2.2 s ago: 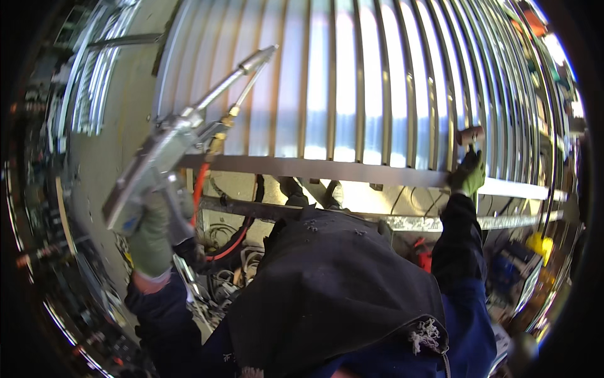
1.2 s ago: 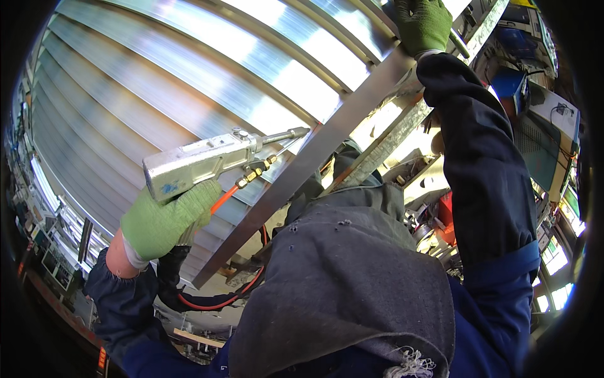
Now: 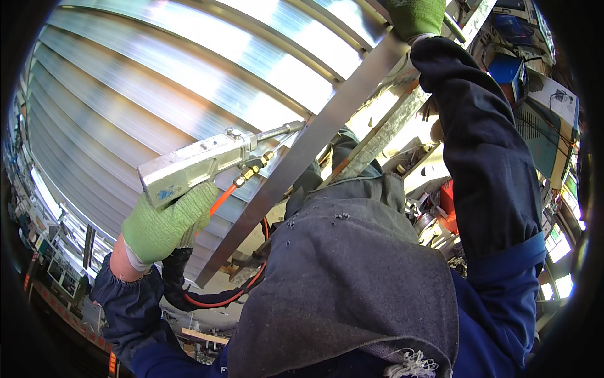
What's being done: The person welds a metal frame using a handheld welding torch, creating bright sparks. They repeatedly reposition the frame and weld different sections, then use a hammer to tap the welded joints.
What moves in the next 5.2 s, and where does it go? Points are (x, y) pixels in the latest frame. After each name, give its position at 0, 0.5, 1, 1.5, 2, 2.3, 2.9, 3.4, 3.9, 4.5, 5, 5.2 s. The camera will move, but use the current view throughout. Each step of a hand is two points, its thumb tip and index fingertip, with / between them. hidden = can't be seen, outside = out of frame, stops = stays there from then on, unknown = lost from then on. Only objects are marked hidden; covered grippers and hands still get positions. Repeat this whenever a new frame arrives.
silver handheld welding torch: (208, 161) (208, 162) (206, 167) (205, 174) (204, 180) (203, 183) (203, 192) (202, 201) (196, 172) (227, 132) stops
left hand: (201, 190)/(207, 189) (198, 197)/(206, 191) (202, 197)/(207, 196) (197, 202)/(203, 203) (198, 210)/(204, 213) (203, 217)/(206, 216) (203, 228)/(205, 224) (201, 240)/(203, 233) (190, 208)/(196, 208) (220, 164)/(224, 165) (220, 159)/(225, 162) (222, 157)/(226, 162)

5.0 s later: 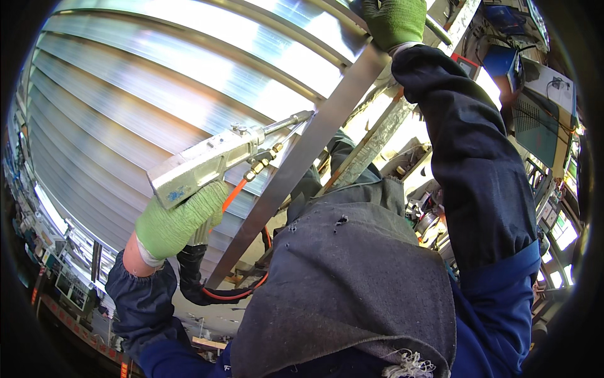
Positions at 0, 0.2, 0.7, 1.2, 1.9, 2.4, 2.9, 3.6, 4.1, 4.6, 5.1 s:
silver handheld welding torch: (215, 159) (215, 159) (213, 161) (211, 167) (208, 178) (207, 182) (205, 191) (236, 266) (282, 245) (223, 262) (204, 236)
left hand: (211, 187)/(216, 187) (212, 185)/(218, 187) (212, 192)/(217, 191) (207, 196)/(213, 195) (205, 209)/(211, 204) (204, 215)/(210, 209) (205, 224)/(210, 218) (266, 281)/(258, 271) (288, 252)/(279, 244) (246, 264)/(237, 258) (231, 240)/(210, 231)
right hand: outside outside outside outside outside outside outside outside outside (350, 127)/(355, 101) (353, 149)/(348, 135)

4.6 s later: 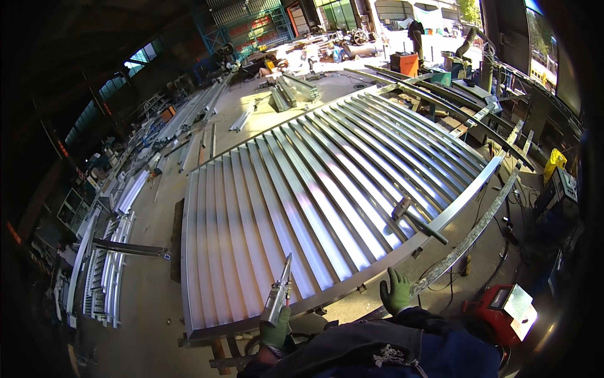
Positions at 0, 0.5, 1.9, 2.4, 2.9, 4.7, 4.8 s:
silver handheld welding torch: (277, 298) (274, 290) (300, 311) (299, 314) (298, 313) (292, 315) (271, 316)
hammer with reddish head: (410, 215) (410, 215) (410, 215) (407, 214) (395, 237) (439, 201) (442, 189)
left hand: (287, 308)/(284, 305) (284, 304)/(278, 292) (316, 313)/(310, 315) (315, 315)/(309, 318) (314, 313)/(312, 317) (306, 317)/(309, 322) (282, 318)/(282, 321)
right hand: (384, 284)/(390, 270) (380, 294)/(381, 285) (362, 248)/(359, 230) (403, 218)/(403, 201) (405, 239)/(400, 230) (446, 209)/(443, 201) (448, 196)/(448, 188)

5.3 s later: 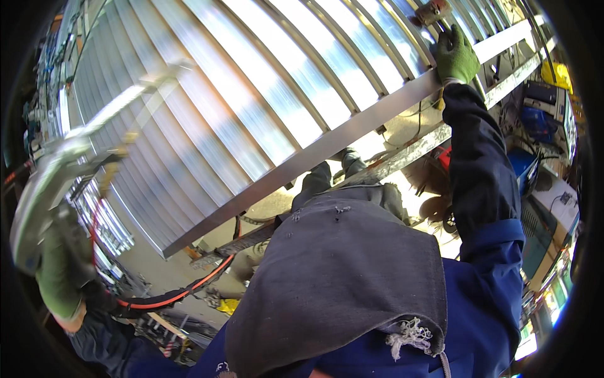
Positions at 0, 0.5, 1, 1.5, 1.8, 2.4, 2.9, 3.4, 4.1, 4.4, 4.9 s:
silver handheld welding torch: (61, 170) (240, 120) (250, 113) (250, 113) (249, 113) (246, 115) (243, 119) (239, 123) (234, 128) (232, 130) (228, 134)
left hand: (55, 234)/(62, 213) (231, 143)/(223, 147) (244, 134)/(240, 136) (242, 135)/(242, 133) (243, 134)/(240, 138) (240, 131)/(235, 140) (235, 140)/(231, 144) (231, 143)/(226, 150) (228, 149)/(220, 156) (224, 152)/(217, 160) (221, 155)/(212, 164)

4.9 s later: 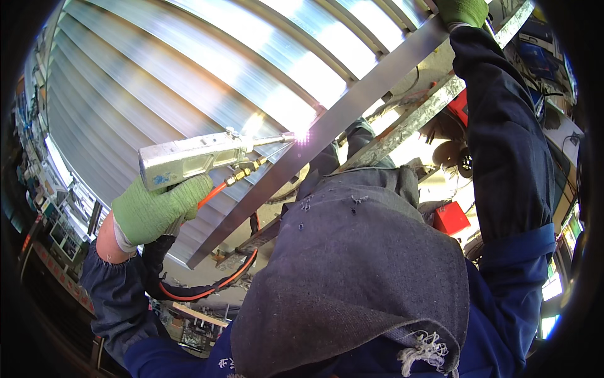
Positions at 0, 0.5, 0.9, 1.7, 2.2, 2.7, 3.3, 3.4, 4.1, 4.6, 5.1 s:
silver handheld welding torch: (204, 155) (192, 140) (238, 97) (243, 92) (240, 96) (234, 103) (230, 112) (229, 113) (223, 125) (251, 74) (276, 52)
left hand: (203, 185)/(197, 193) (191, 172)/(193, 179) (235, 124)/(234, 131) (234, 118)/(237, 124) (235, 128)/(236, 127) (230, 135)/(231, 132) (230, 140)/(228, 140) (230, 139)/(229, 139) (223, 159)/(221, 159) (239, 105)/(240, 117) (276, 73)/(268, 90)

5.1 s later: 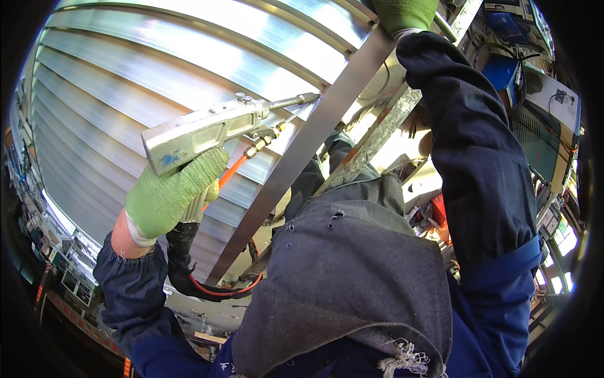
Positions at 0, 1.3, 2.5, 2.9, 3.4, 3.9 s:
silver handheld welding torch: (213, 128) (207, 139) (201, 158) (198, 171) (187, 183) (237, 77)
left hand: (215, 154)/(217, 162) (207, 168)/(211, 167) (199, 187)/(204, 187) (199, 204)/(203, 203) (196, 244)/(194, 231) (263, 112)/(255, 110)

